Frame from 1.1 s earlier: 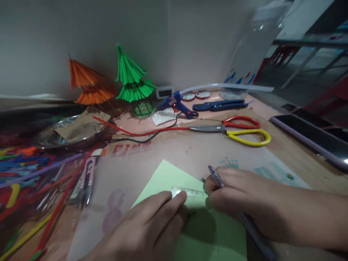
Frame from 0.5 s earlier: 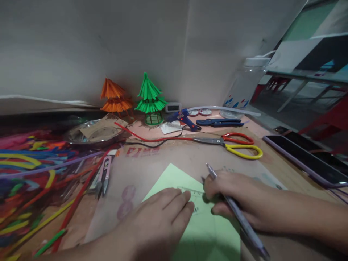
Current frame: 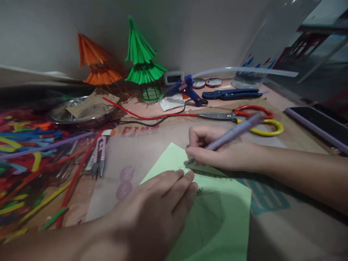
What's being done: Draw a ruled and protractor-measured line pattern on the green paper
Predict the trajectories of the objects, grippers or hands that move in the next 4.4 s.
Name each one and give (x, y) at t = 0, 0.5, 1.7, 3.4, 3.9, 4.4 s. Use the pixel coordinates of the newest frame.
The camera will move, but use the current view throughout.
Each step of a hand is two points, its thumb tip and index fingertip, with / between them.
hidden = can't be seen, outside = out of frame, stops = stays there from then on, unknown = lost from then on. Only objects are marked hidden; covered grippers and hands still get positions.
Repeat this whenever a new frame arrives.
purple pen: (224, 139) (229, 146) (251, 161) (229, 132) (228, 139) (201, 156)
clear plastic triangle ruler: (200, 181) (200, 181) (201, 186) (197, 199) stops
left hand: (185, 206)/(195, 185) (184, 210)/(194, 186) (184, 207)/(193, 187) (172, 195)/(168, 177) (147, 199)/(151, 164) (150, 199)/(149, 175)
right hand: (185, 153)/(197, 151) (183, 160)/(197, 161) (192, 160)/(209, 163) (187, 132)/(188, 136) (189, 135)/(187, 136) (183, 162)/(181, 151)

